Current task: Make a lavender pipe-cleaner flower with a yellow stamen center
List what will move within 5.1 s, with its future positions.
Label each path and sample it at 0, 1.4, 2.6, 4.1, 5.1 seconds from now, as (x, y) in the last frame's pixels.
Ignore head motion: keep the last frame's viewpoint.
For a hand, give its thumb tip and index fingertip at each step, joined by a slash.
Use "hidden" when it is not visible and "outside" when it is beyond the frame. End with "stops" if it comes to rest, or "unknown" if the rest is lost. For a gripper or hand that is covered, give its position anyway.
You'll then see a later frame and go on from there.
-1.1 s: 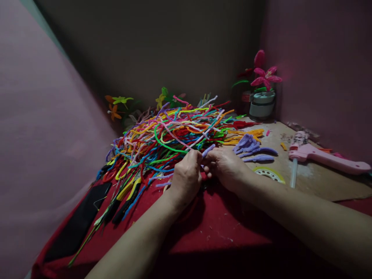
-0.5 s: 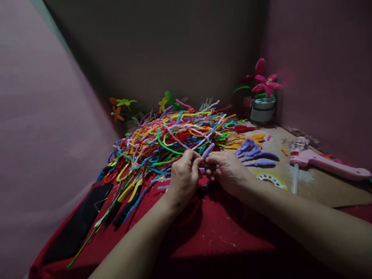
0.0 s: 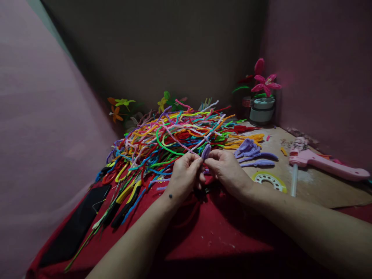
right hand: (207, 164)/(205, 166) (201, 155)/(200, 162) (202, 156)/(202, 158) stops

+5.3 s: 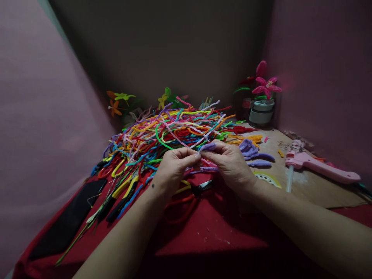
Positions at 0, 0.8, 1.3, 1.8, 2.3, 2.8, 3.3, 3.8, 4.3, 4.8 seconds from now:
lavender pipe-cleaner petal: (207, 148) (207, 147) (208, 147) (213, 143) (217, 140) (210, 143) (202, 152) (211, 135) (254, 131) (249, 144)
left hand: (202, 156)/(202, 161) (201, 154)/(202, 161) (200, 157)/(199, 161) (202, 160)/(203, 165) (209, 158)/(204, 164) (196, 147)/(194, 144) (206, 151)/(207, 154) (211, 150)/(204, 156) (248, 141)/(241, 146) (243, 143)/(240, 141)
right hand: (203, 152)/(201, 155) (203, 153)/(203, 156) (203, 153)/(205, 158) (205, 148)/(210, 154) (210, 142)/(215, 152) (202, 149)/(204, 155) (200, 165)/(200, 167) (209, 142)/(207, 148) (181, 204)/(178, 209) (185, 211)/(180, 212)

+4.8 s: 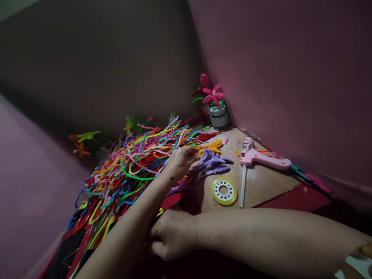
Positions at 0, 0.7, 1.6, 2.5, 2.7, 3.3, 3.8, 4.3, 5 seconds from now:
long lavender pipe cleaner: hidden (173, 192) (169, 179) (169, 173) (171, 168) (171, 157) (172, 158) (172, 164) (170, 168)
scissors with red and yellow handles: (162, 220) (162, 220) (162, 220) (162, 220) (162, 220) (160, 223) (140, 226) (102, 200) (158, 193)
left hand: (201, 158)/(200, 154) (153, 199)/(156, 200) (150, 204)/(150, 208) (132, 205)/(135, 201) (149, 230)/(155, 229) (157, 229)/(163, 223) (138, 242)/(146, 224) (118, 192)/(128, 200) (154, 212)/(159, 193)
right hand: (152, 248)/(152, 248) (152, 275)/(162, 271) (157, 179)/(158, 183) (157, 177)/(162, 179) (161, 171)/(164, 174) (165, 159)/(168, 162) (165, 162)/(166, 163) (163, 166)/(166, 168) (158, 174)/(162, 175)

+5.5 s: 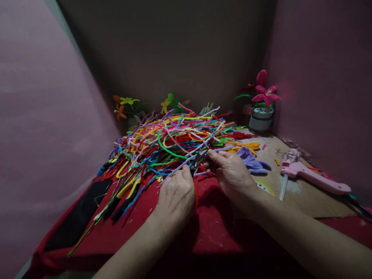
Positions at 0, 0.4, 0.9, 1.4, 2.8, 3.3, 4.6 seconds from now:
long lavender pipe cleaner: (206, 152) (206, 152) (206, 153) (208, 151) (191, 164) stops
scissors with red and yellow handles: (194, 170) (194, 170) (193, 170) (192, 176) (190, 194) stops
left hand: (183, 181)/(187, 173) (182, 181)/(186, 172) (181, 181)/(185, 173) (181, 188)/(188, 176) (168, 154)/(173, 152) (166, 150)/(172, 150) (192, 147)/(190, 153)
right hand: (207, 152)/(206, 158) (206, 152)/(207, 158) (206, 153)/(207, 158) (211, 149)/(211, 152) (215, 144)/(215, 144) (215, 146)/(214, 146) (195, 165)/(194, 170)

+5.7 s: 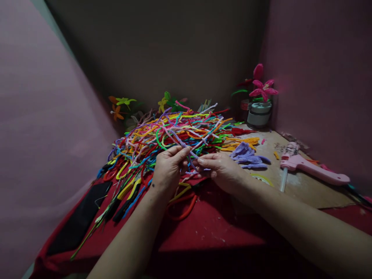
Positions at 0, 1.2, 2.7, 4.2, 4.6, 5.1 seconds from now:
left hand: (191, 150)/(191, 151) (192, 151)/(191, 154) (189, 151)/(188, 156) (197, 156)/(195, 161) (199, 159)/(198, 161) (195, 162)/(198, 162)
right hand: (197, 163)/(194, 165) (197, 159)/(196, 162) (196, 162)/(196, 168) (195, 166)/(200, 171) (196, 163)/(200, 166) (199, 167)/(200, 170)

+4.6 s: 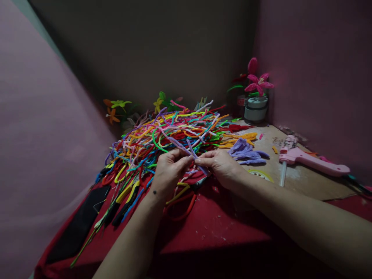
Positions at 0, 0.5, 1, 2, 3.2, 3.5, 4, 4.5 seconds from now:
long lavender pipe cleaner: (191, 155) (190, 154) (188, 158) (191, 155) (193, 167) (193, 169) (193, 172) (196, 172)
left hand: (196, 158)/(195, 159) (192, 161)/(195, 161) (192, 169)/(188, 173) (193, 162)/(189, 168) (189, 167)/(186, 175) (186, 167)/(184, 176) (188, 169)/(185, 177) (193, 167)/(193, 173)
right hand: (193, 162)/(198, 165) (196, 166)/(198, 168) (197, 167)/(196, 172) (196, 165)/(195, 171) (196, 161)/(199, 171) (198, 166)/(193, 169) (192, 169)/(193, 181) (194, 175)/(192, 181)

